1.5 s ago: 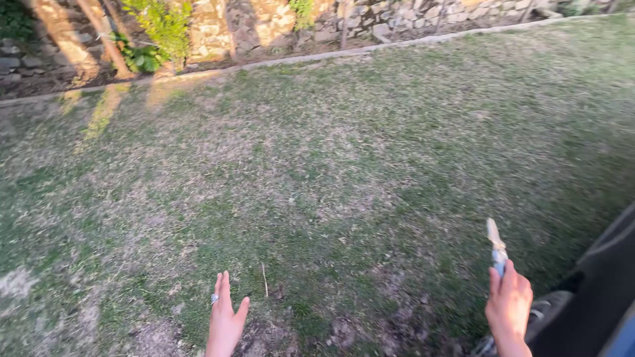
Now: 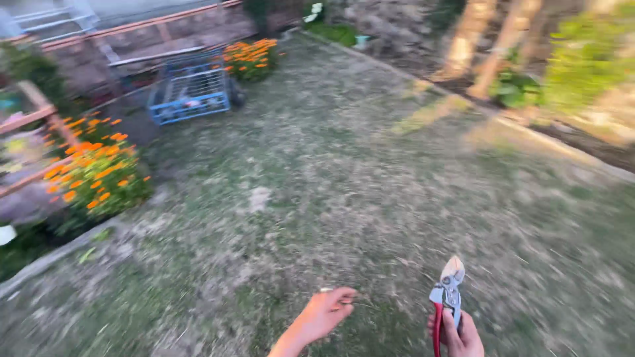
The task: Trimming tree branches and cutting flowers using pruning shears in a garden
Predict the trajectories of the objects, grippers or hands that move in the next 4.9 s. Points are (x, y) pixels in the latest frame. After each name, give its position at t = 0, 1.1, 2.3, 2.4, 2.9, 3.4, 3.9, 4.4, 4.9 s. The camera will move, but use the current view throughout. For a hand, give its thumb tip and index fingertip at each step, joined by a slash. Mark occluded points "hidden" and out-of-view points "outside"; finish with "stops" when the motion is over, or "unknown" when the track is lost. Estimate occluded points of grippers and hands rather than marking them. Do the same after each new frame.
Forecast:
red-handled pruning shears: (446, 305) (233, 210) (91, 146) (90, 144) (69, 127) (59, 115) (92, 132) (89, 128) (85, 122)
left hand: (351, 307)/(355, 296) (237, 215)/(241, 219) (99, 156)/(102, 154) (94, 152)/(97, 151) (70, 138)/(61, 141) (66, 120)/(74, 120) (88, 143)/(80, 134) (86, 138)/(86, 129) (84, 136)/(83, 127)
right hand: (448, 311)/(439, 307) (237, 216)/(242, 213) (93, 140)/(94, 149) (98, 140)/(98, 151) (75, 121)/(74, 135) (54, 107)/(67, 118) (86, 115)/(104, 120) (91, 112)/(101, 118) (75, 111)/(85, 113)

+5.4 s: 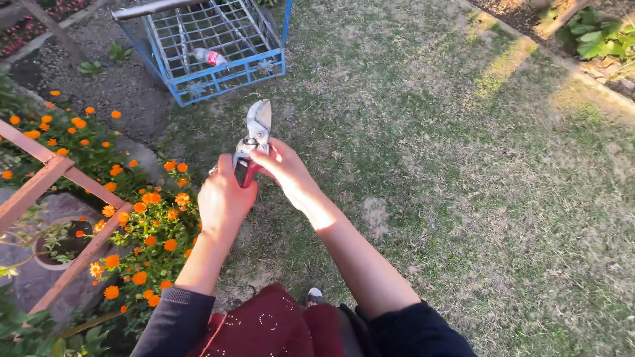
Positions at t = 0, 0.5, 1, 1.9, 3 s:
red-handled pruning shears: (247, 159) (247, 171) (247, 184) (269, 199) (270, 227)
left hand: (248, 183)/(231, 169) (262, 202)/(264, 185) (253, 223)/(261, 202) (290, 241)/(289, 223) (288, 247)/(270, 238)
right hand: (246, 154)/(248, 140) (252, 164)/(243, 165) (265, 182)/(254, 176) (275, 174)/(264, 174) (283, 242)/(262, 230)

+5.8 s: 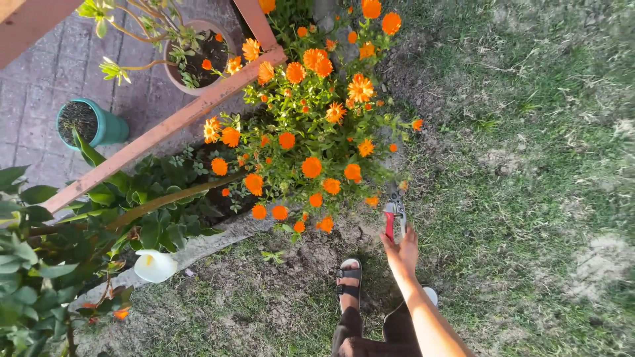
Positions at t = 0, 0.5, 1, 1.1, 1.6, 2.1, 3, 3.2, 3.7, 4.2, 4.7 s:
red-handled pruning shears: (395, 214) (425, 259) (446, 245) (448, 242) (498, 257) (546, 253) (350, 145) (331, 145) (319, 141) (313, 130) (318, 132)
right hand: (381, 233)/(409, 223) (415, 284)/(417, 262) (416, 275)/(421, 254) (422, 275)/(424, 253) (481, 279)/(474, 258) (531, 278)/(522, 263) (353, 161)/(347, 164) (339, 151)/(325, 165) (319, 143)/(312, 158) (315, 117)/(307, 148) (319, 132)/(311, 154)

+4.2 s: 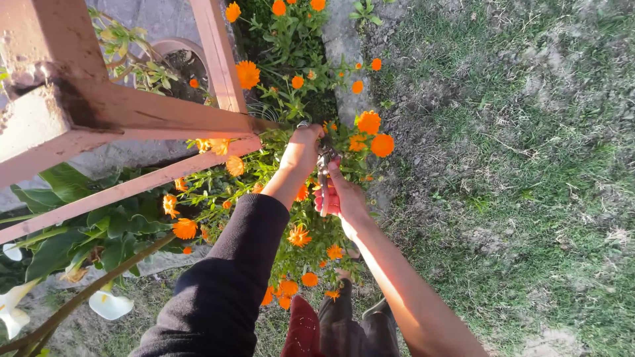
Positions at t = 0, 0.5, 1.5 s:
red-handled pruning shears: (326, 172) (330, 171) (335, 202)
left hand: (317, 141)/(321, 137) (316, 138)/(318, 134) (287, 172)/(290, 161)
right hand: (330, 164)/(319, 184) (331, 173)/(321, 188) (344, 206)/(327, 215)

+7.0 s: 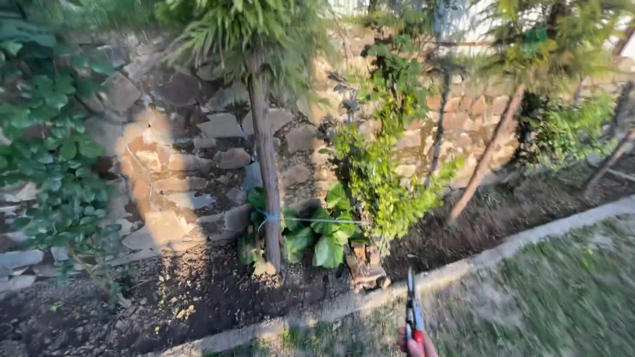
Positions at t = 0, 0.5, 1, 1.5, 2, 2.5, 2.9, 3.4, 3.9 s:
red-handled pruning shears: (414, 319) (367, 188) (320, 112) (303, 110) (297, 91) (301, 91) (304, 90) (297, 91) (286, 82)
right hand: (409, 333)/(403, 317) (374, 199)/(361, 190) (330, 115)/(314, 123) (305, 112)/(303, 119) (297, 92)/(297, 100) (303, 95)/(306, 107) (306, 95)/(307, 105) (301, 96)/(299, 102) (289, 85)/(288, 93)

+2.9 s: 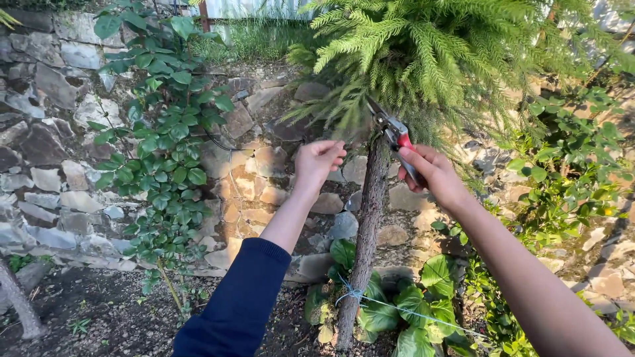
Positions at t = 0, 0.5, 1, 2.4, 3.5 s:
red-handled pruning shears: (399, 140) (386, 141) (369, 125) (339, 162) (385, 212)
left hand: (341, 147)/(342, 143) (341, 121)/(330, 126) (326, 107)/(323, 103) (307, 140)/(305, 138) (323, 157)/(322, 159)
right hand: (401, 150)/(400, 164) (391, 150)/(387, 158) (373, 131)/(371, 143) (340, 174)/(345, 185) (382, 224)/(377, 235)

